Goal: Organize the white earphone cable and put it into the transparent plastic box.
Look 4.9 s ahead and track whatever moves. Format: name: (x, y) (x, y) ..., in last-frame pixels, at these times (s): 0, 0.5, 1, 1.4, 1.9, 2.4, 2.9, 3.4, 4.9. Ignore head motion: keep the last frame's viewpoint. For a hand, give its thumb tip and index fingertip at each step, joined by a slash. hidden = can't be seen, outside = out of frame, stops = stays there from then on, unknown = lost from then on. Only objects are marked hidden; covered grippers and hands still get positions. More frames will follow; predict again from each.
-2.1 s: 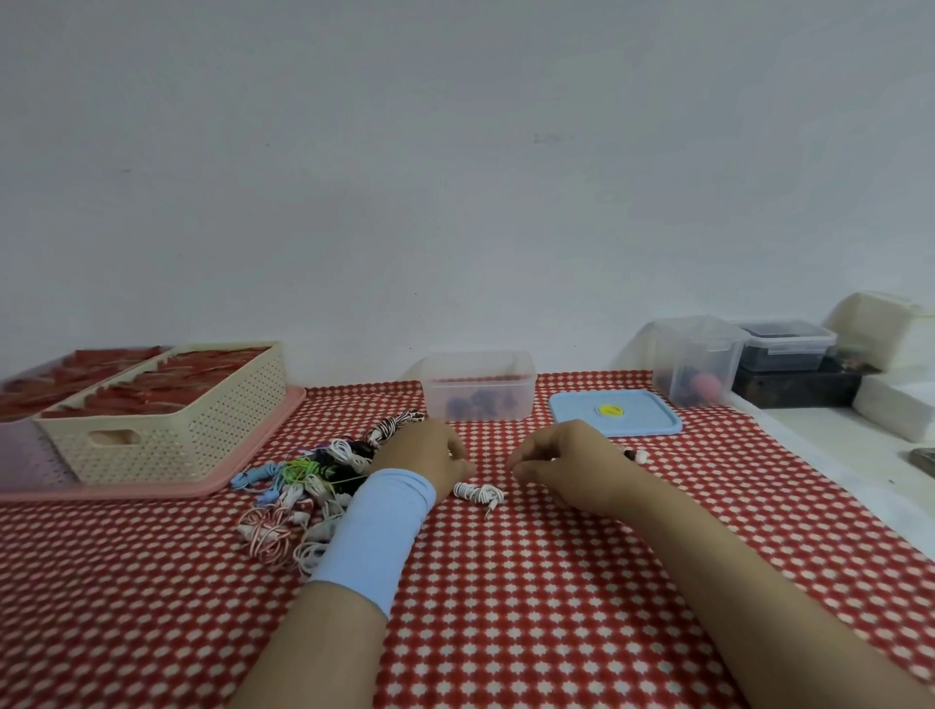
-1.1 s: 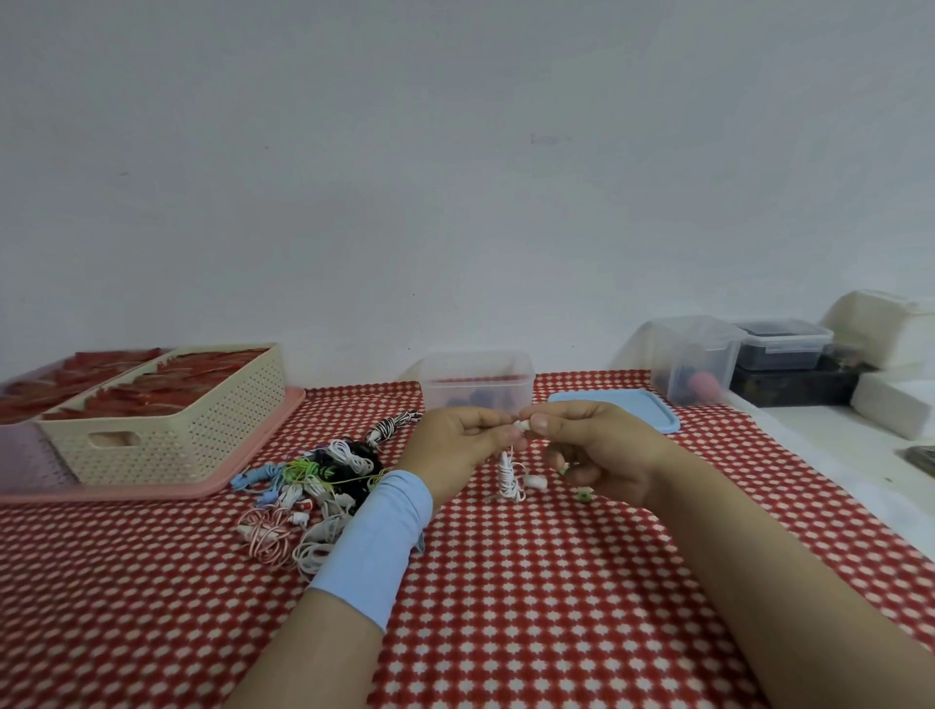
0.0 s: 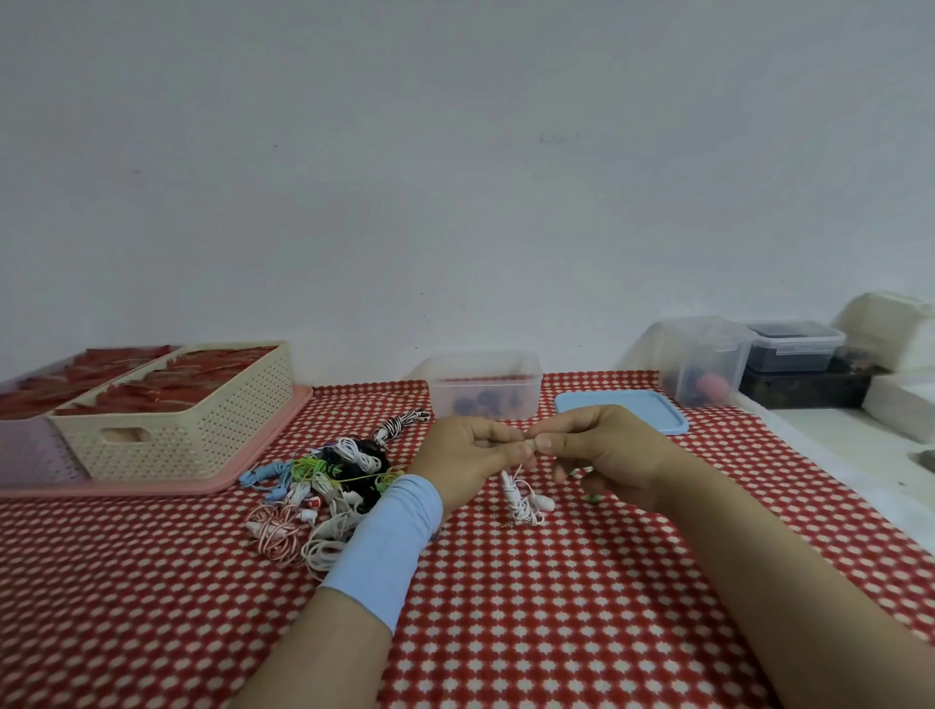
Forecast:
white earphone cable: (520, 497) (525, 491) (527, 490) (526, 500) (523, 507) (528, 509) (524, 499) (533, 488) (514, 386)
left hand: (528, 450)/(529, 440) (527, 444)/(523, 430) (521, 436)/(527, 429) (533, 445)/(541, 440) (532, 451)/(543, 445) (528, 453)/(539, 445) (525, 446)/(535, 440) (523, 443)/(521, 433) (481, 358)/(482, 353)
right hand: (534, 444)/(523, 443) (533, 434)/(528, 428) (531, 433)/(522, 427) (539, 439)/(520, 443) (534, 439)/(524, 448) (535, 445)/(520, 449) (534, 435)/(522, 440) (548, 409)/(533, 413) (523, 388)/(519, 395)

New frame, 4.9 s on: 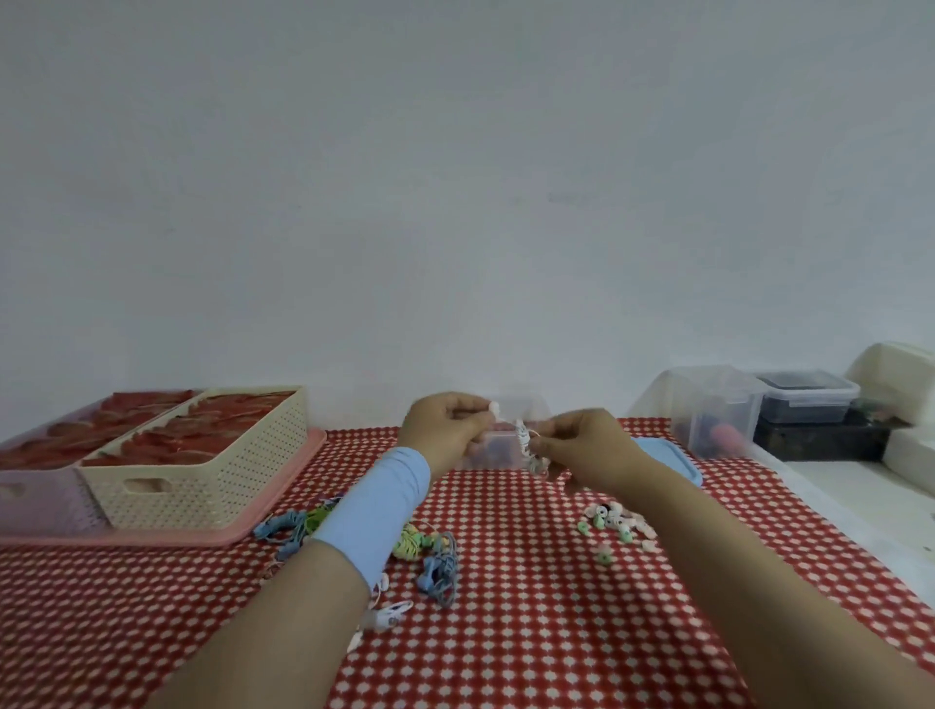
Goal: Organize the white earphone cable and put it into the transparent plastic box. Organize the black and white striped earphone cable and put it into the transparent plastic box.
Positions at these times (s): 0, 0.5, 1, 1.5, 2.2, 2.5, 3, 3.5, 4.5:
white earphone cable: (524, 441) (480, 419) hidden hidden hidden hidden hidden hidden hidden
black and white striped earphone cable: (412, 474) (412, 474) (423, 466) (418, 431) (528, 509) (534, 525) (539, 533) (536, 531) (524, 533)
left hand: (491, 415)/(492, 409) (463, 409)/(465, 408) (427, 470)/(405, 476) (416, 430)/(417, 442) (511, 505)/(506, 528) (512, 487)/(522, 478) (546, 515)/(552, 514) (544, 503)/(541, 487) (539, 479)/(552, 476)
right hand: (533, 444)/(529, 451) (502, 413)/(492, 410) (441, 422)/(425, 429) (435, 433)/(416, 413) (557, 499)/(554, 508) (599, 483)/(582, 481) (587, 504)/(582, 504) (565, 495)/(563, 490) (552, 487)/(547, 485)

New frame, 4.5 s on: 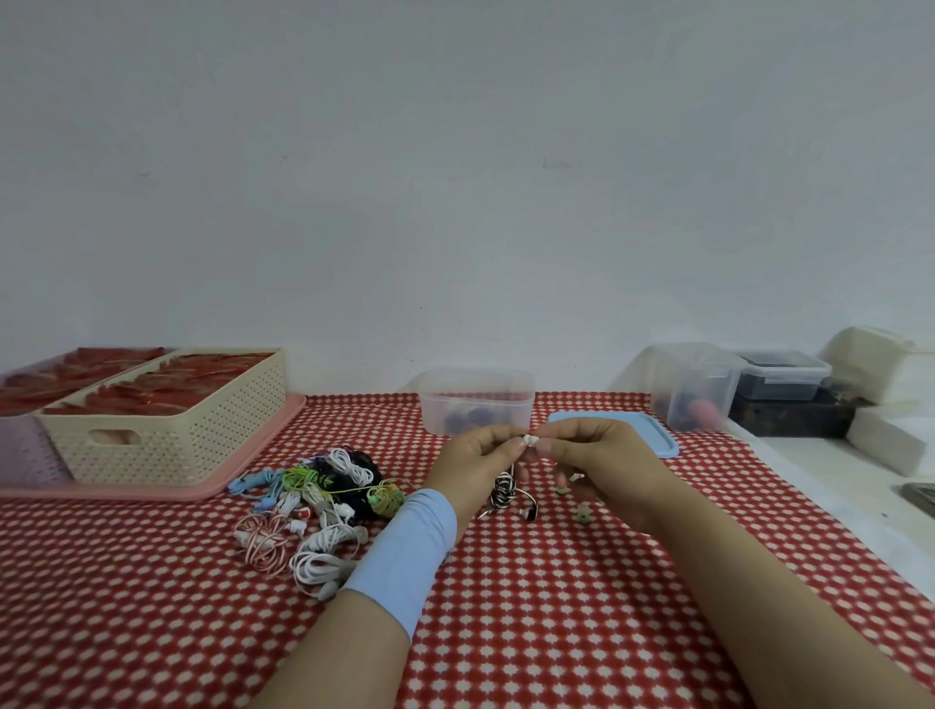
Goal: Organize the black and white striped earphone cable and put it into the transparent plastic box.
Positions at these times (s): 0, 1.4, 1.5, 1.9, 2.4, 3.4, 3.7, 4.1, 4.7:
black and white striped earphone cable: (507, 491) (514, 500) (515, 501) (514, 506) (512, 512) (512, 505) (512, 507) (510, 511) (512, 518)
left hand: (523, 439)/(536, 437) (527, 443)/(534, 437) (527, 444)/(534, 439) (529, 449)/(541, 446) (534, 466)/(541, 465) (527, 449)/(534, 450) (527, 450)/(534, 454) (531, 460)/(537, 462) (539, 474)/(545, 478)
right hand: (536, 446)/(531, 444) (542, 439)/(534, 426) (543, 445)/(534, 435) (541, 448)/(531, 447) (541, 465)/(534, 470) (537, 455)/(528, 446) (537, 452)/(533, 441) (542, 456)/(534, 453) (545, 464)/(535, 473)

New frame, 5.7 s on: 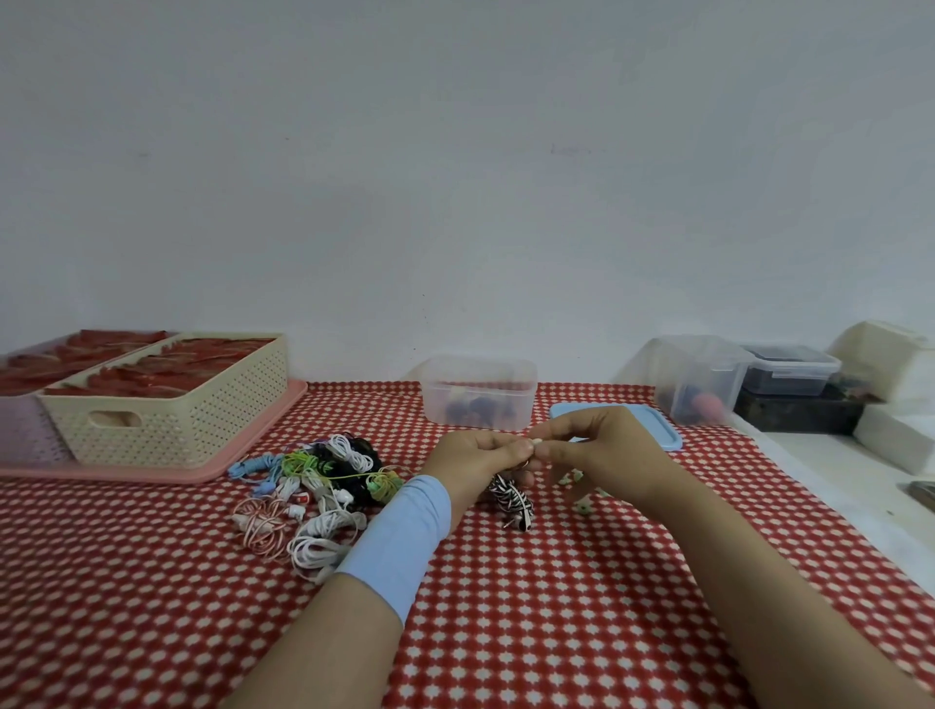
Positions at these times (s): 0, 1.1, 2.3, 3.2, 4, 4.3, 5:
black and white striped earphone cable: (510, 500) (520, 497) (498, 493) (510, 494) (546, 482) (539, 493) (527, 495)
left hand: (529, 445)/(536, 447) (548, 447)/(546, 438) (490, 455)/(483, 442) (519, 452)/(525, 446) (529, 436)/(543, 433) (533, 438)/(544, 440) (527, 442)/(536, 445)
right hand: (535, 445)/(529, 441) (553, 439)/(544, 435) (528, 459)/(534, 461) (538, 437)/(539, 452) (536, 418)/(527, 434) (534, 414)/(528, 434) (539, 435)/(527, 442)

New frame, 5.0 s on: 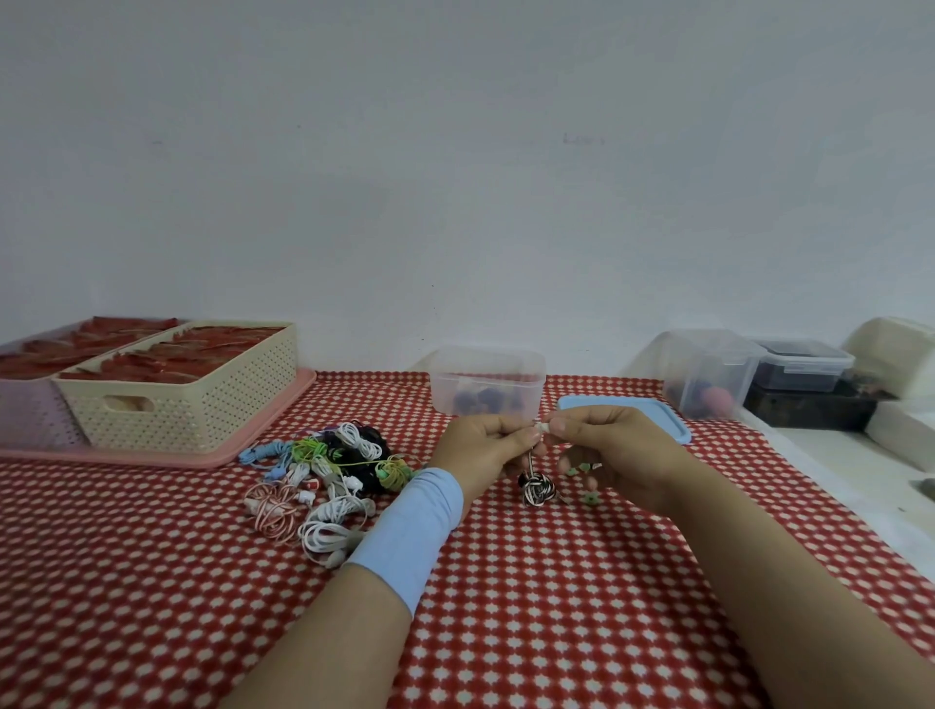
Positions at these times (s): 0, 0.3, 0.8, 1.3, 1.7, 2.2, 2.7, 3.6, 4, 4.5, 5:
black and white striped earphone cable: (536, 485) (537, 490) (536, 488) (536, 487) (540, 499) (538, 488) (539, 487) (536, 504) (540, 504) (537, 495) (536, 494)
left hand: (536, 433)/(546, 435) (536, 439)/(542, 441) (537, 438)/(541, 436) (536, 437)/(543, 435) (542, 450)/(546, 446) (534, 431)/(540, 436) (535, 430)/(542, 439) (539, 452)/(546, 455) (541, 450)/(545, 450) (536, 436)/(541, 431) (538, 437)/(543, 433)
right hand: (549, 426)/(537, 432) (551, 433)/(536, 437) (550, 432)/(533, 437) (548, 430)/(535, 436) (548, 444)/(539, 446) (543, 429)/(533, 425) (544, 437)/(536, 428) (547, 451)/(532, 452) (545, 450)/(534, 446) (542, 436)/(538, 425) (548, 436)/(535, 432)

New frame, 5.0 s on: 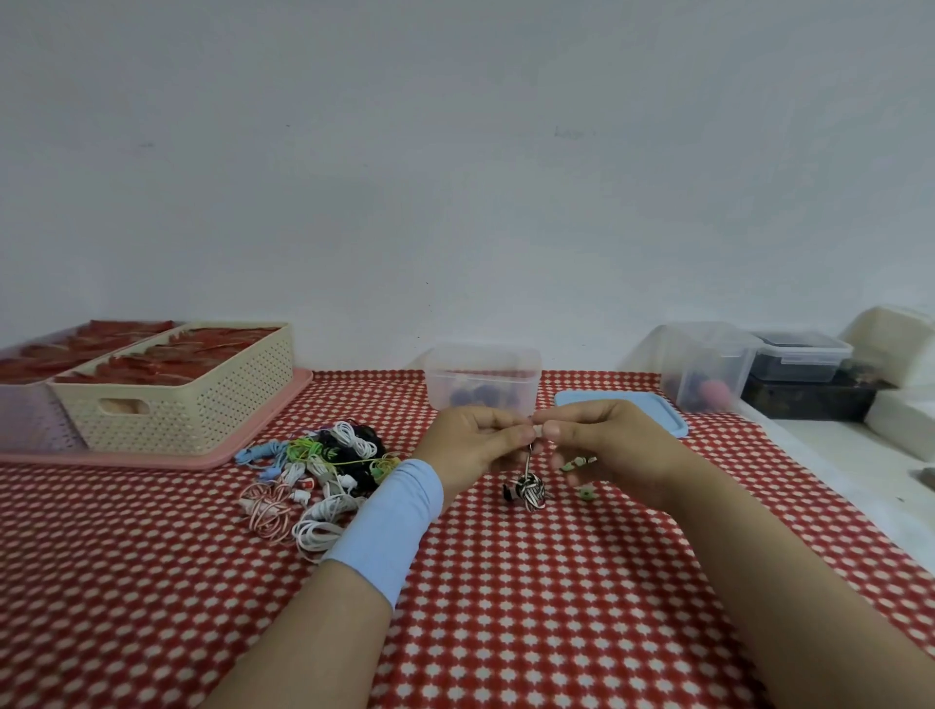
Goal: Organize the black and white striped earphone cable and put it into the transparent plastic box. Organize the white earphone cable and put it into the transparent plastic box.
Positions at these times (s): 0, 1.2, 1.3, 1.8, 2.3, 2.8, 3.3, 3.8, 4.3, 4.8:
black and white striped earphone cable: (527, 490) (502, 402) (493, 383) (485, 313) (469, 351) (457, 364) (457, 364) (457, 364) hidden hidden
white earphone cable: (354, 440) (354, 440) (354, 440) (354, 440) (354, 440) (354, 440) (354, 440) (355, 407) (452, 334) (431, 346)
purple earphone cable: hidden hidden hidden hidden hidden hidden hidden hidden (455, 417) (470, 452)
left hand: (532, 432)/(536, 428) (474, 386)/(471, 377) (468, 372)/(464, 367) (470, 320)/(468, 312) (453, 365)/(454, 353) (438, 357)/(432, 339) (340, 404)/(359, 397) (341, 417)/(353, 390) (425, 386)/(436, 370) (433, 381)/(447, 377)
right hand: (541, 431)/(528, 427) (511, 419)/(510, 426) (509, 396)/(507, 409) (498, 337)/(497, 346) (468, 370)/(471, 360) (469, 376)/(468, 372) (353, 424)/(368, 419) (364, 409)/(370, 411) (482, 316)/(461, 335) (459, 330)/(446, 342)

